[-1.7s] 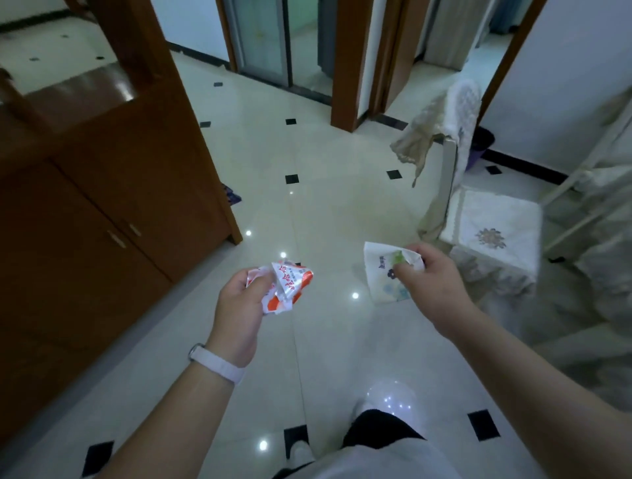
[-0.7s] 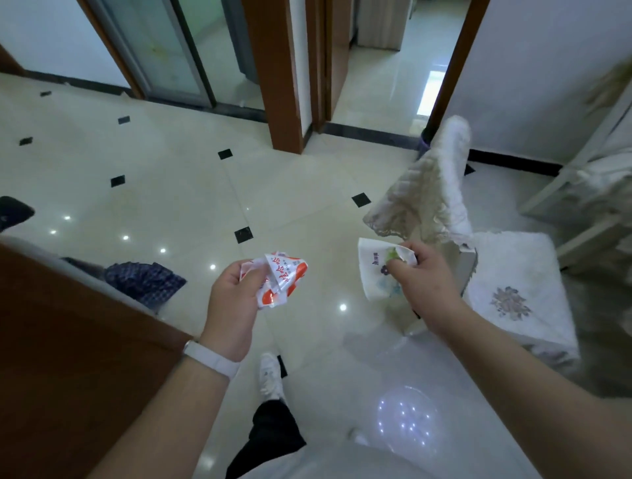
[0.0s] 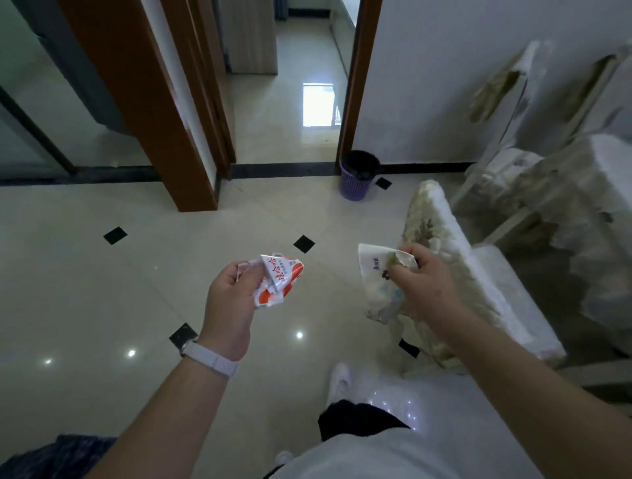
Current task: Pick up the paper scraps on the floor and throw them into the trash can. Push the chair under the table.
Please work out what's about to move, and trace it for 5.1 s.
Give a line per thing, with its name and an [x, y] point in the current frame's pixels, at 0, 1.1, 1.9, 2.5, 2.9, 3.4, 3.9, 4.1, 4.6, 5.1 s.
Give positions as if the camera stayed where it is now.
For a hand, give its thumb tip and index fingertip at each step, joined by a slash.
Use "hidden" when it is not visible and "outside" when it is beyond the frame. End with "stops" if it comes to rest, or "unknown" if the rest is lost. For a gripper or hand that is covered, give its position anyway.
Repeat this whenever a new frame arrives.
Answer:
red and white wrapper: [276, 278] [322, 81] [353, 48] [386, 51] [379, 86] [363, 139] hidden hidden hidden hidden
white paper scrap with green print: [381, 275] [378, 105] [396, 83] [407, 86] [399, 115] [371, 159] [363, 175] stops
left hand: [265, 264]/[269, 265] [316, 70]/[319, 72] [350, 42]/[353, 43] [384, 45]/[386, 47] [378, 82]/[379, 84] [362, 135]/[362, 138] [354, 154]/[355, 155] [358, 144]/[360, 145] [386, 106]/[387, 109] [446, 51]/[449, 56]
right hand: [390, 268]/[387, 267] [383, 83]/[381, 82] [398, 60]/[398, 60] [415, 66]/[416, 63] [405, 95]/[406, 94] [378, 144]/[379, 143] [367, 160]/[369, 162] [371, 149]/[373, 151] [399, 109]/[404, 114] [459, 62]/[466, 70]

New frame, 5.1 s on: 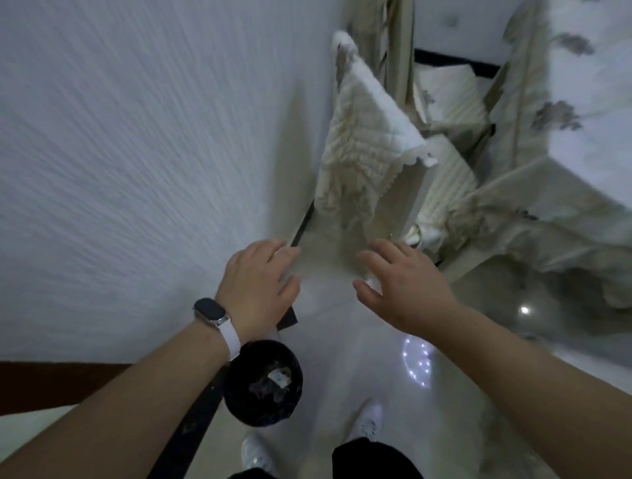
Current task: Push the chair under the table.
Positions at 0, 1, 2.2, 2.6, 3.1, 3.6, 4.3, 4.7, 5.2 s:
dining chair with quilted cream cover: [385, 173] [385, 173] [367, 162] [392, 144] [430, 126] [459, 114] [497, 85] [503, 73] [497, 55]
left hand: [295, 275]/[292, 254] [360, 107]/[354, 101] [365, 92]/[362, 74] [400, 54]/[398, 40] [463, 4]/[460, 6] outside outside outside outside
right hand: [358, 282]/[367, 262] [421, 125]/[430, 112] [374, 112]/[382, 103] [406, 70]/[411, 68] [460, 35]/[477, 20] outside/[528, 3] outside outside outside

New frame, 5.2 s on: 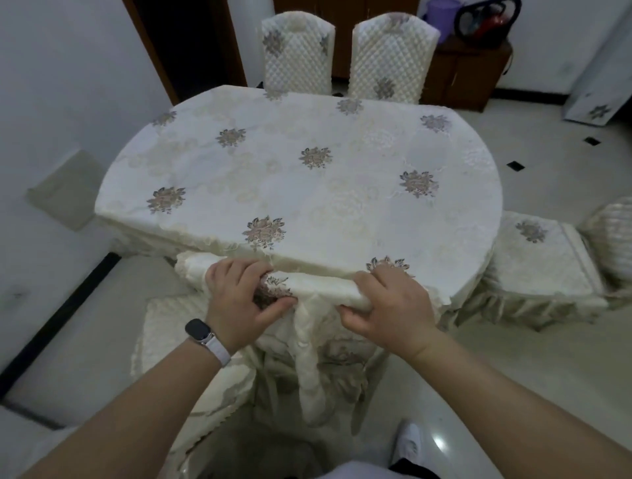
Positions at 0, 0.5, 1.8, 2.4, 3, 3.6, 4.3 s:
dining chair with quilted cream cover: [318, 326] [311, 308] [324, 314] [314, 297] [309, 297] [263, 292] [263, 292]
left hand: [296, 291]/[271, 267] [279, 272]/[267, 249] [294, 295]/[282, 280] [283, 282]/[282, 266] [275, 279]/[275, 264] [222, 370]/[201, 352] outside
right hand: [344, 302]/[360, 285] [340, 283]/[362, 274] [356, 304]/[372, 294] [340, 293]/[355, 283] [316, 294]/[322, 275] [278, 332]/[262, 306] outside/[116, 470]

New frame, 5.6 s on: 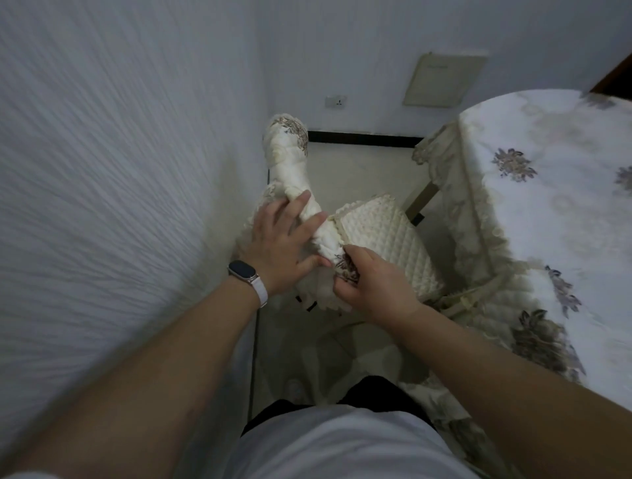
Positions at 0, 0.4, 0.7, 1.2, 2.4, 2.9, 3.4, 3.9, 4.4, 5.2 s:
dining chair with quilted cream cover: [321, 237] [377, 203] [414, 182] [439, 167] [422, 165] [443, 178] [448, 162] [443, 169] [446, 157] [439, 160]
left hand: [331, 255]/[321, 212] [395, 177]/[383, 140] [458, 145]/[446, 116] [501, 129]/[493, 105] [462, 102]/[445, 91] [493, 107]/[473, 99] [490, 87]/[492, 83] [475, 100]/[483, 92] [474, 91]/[486, 81] [460, 91]/[468, 95]
right hand: [331, 276]/[340, 247] [420, 229]/[427, 195] [479, 205]/[490, 177] [495, 151]/[508, 142] [483, 129]/[502, 159] [503, 152]/[522, 177] [498, 125]/[514, 149] [495, 148]/[517, 153] [487, 128]/[505, 138] [470, 142]/[485, 155]

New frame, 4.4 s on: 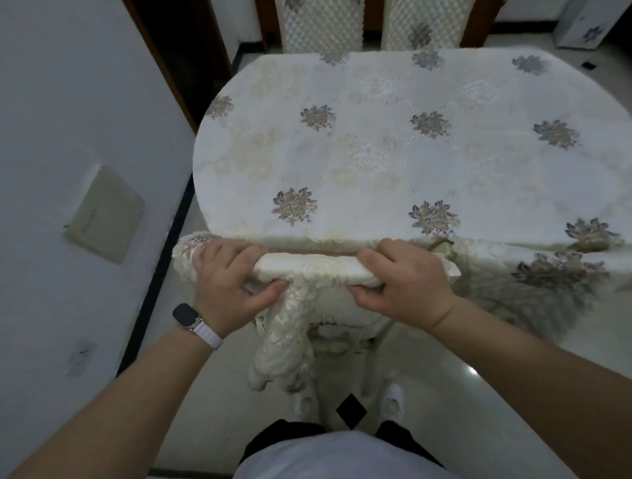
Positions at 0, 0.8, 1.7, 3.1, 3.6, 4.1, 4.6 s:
dining chair with quilted cream cover: [553, 286] [553, 286] [553, 286] [553, 286] [553, 286] [571, 277] [594, 274]
dining chair with quilted cream cover: [316, 294] [305, 294] [307, 277] [284, 282] stops
left hand: [286, 275]/[267, 253] [267, 283]/[259, 265] [273, 267]/[269, 251] [492, 279]/[484, 258] [566, 282]/[555, 256] [572, 278]/[554, 251] [586, 271]/[543, 256]
right hand: [352, 278]/[364, 260] [336, 283]/[353, 270] [331, 271]/[345, 256] [540, 282]/[539, 265] [599, 283]/[597, 260] [603, 281]/[599, 252] [617, 270]/[609, 255]

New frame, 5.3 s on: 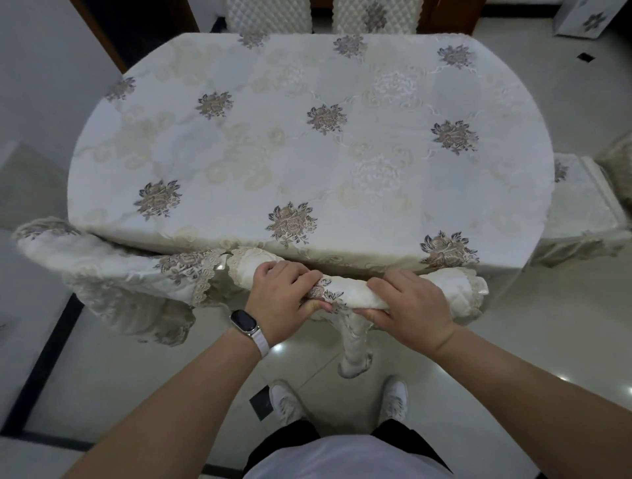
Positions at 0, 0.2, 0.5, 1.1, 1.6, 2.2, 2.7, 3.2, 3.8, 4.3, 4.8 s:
dining chair with quilted cream cover: [348, 301] [351, 297] [362, 291] [363, 300] [316, 315] [316, 315] hidden hidden hidden hidden hidden
left hand: [333, 299]/[316, 275] [336, 296]/[319, 272] [343, 287]/[325, 266] [328, 298]/[320, 271] [125, 319]/[127, 293] outside outside outside outside outside outside
right hand: [356, 301]/[376, 285] [359, 298]/[378, 283] [367, 292]/[383, 274] [363, 296]/[372, 273] [162, 318]/[172, 284] outside outside outside outside outside outside

